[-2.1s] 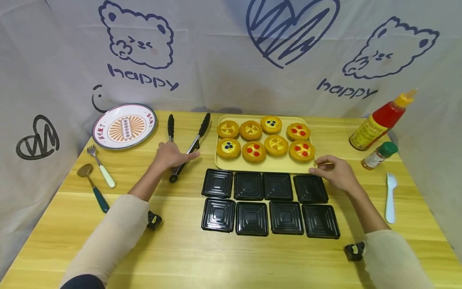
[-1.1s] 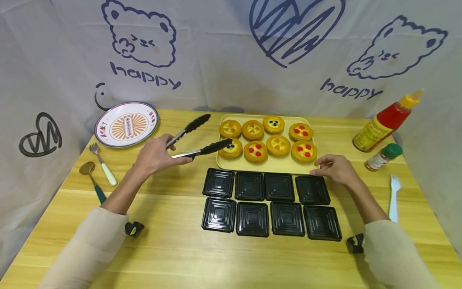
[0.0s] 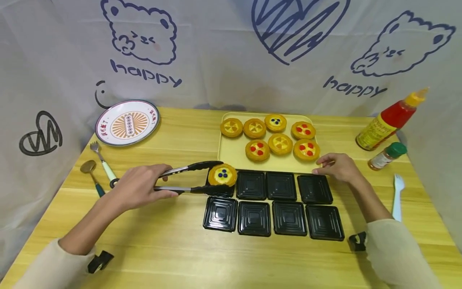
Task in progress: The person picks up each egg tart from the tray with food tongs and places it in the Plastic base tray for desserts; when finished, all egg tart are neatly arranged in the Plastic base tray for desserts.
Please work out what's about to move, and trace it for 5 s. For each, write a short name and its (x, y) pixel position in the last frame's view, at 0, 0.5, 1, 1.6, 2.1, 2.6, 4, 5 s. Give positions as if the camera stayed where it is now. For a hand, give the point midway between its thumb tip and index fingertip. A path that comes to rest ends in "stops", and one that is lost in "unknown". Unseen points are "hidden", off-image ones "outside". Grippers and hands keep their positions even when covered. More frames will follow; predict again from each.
metal tongs with black tips: (177, 180) (176, 181) (214, 152) (211, 165) (207, 179) (238, 146) (245, 168) (267, 148)
egg tart with red berries: (257, 150) (257, 150) (257, 150) (258, 164) (252, 181) stops
left hand: (177, 181) (177, 180) (213, 159) (210, 169) (208, 178) (236, 152) (242, 170) (264, 156)

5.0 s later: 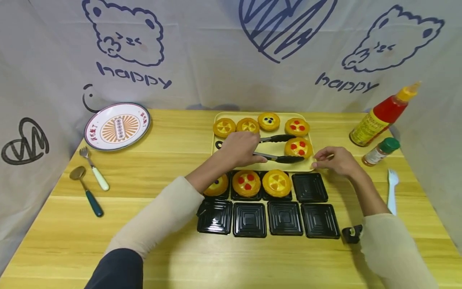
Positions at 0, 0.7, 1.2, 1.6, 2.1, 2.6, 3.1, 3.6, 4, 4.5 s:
metal tongs with black tips: (260, 148) (273, 175) (245, 162) (195, 139) (188, 135) (171, 164) (159, 209) (157, 222) (158, 223) (167, 192)
egg tart with red berries: (298, 149) (313, 182) stops
egg tart with yellow fruit: (224, 128) (224, 128) (224, 128) (224, 128) (224, 130) (218, 154) (213, 206) (215, 220) stops
left hand: (257, 156) (266, 180) (243, 166) (198, 146) (190, 139) (174, 170) (163, 210) (162, 220) (163, 222) (171, 191)

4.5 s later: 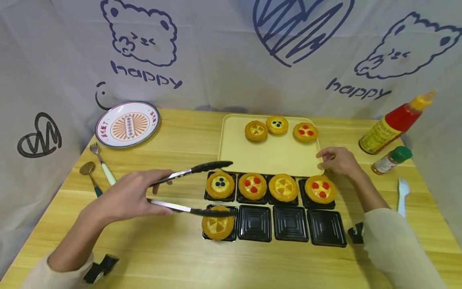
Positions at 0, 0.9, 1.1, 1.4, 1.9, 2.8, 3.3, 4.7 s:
metal tongs with black tips: (175, 191) (223, 135) (217, 144) (210, 184) (212, 210) (245, 128) (244, 131) (245, 199)
egg tart with yellow fruit: (256, 131) (256, 130) (259, 139) (260, 187) (256, 221) stops
egg tart with blueberries: (277, 124) (277, 124) (277, 124) (277, 124) (277, 124) (277, 124) (281, 127) (293, 221)
left hand: (179, 190) (222, 141) (217, 150) (211, 185) (211, 208) (242, 136) (239, 138) (243, 198)

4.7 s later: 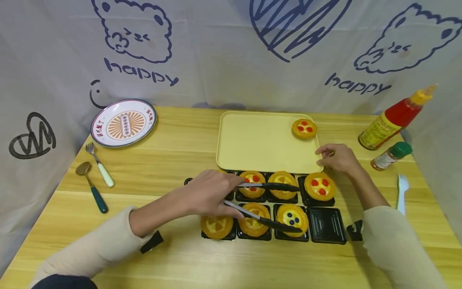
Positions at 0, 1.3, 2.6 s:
metal tongs with black tips: (244, 197) (272, 129) (290, 205)
egg tart with red berries: (304, 129) (303, 131) (330, 222)
left hand: (242, 197) (267, 138) (281, 208)

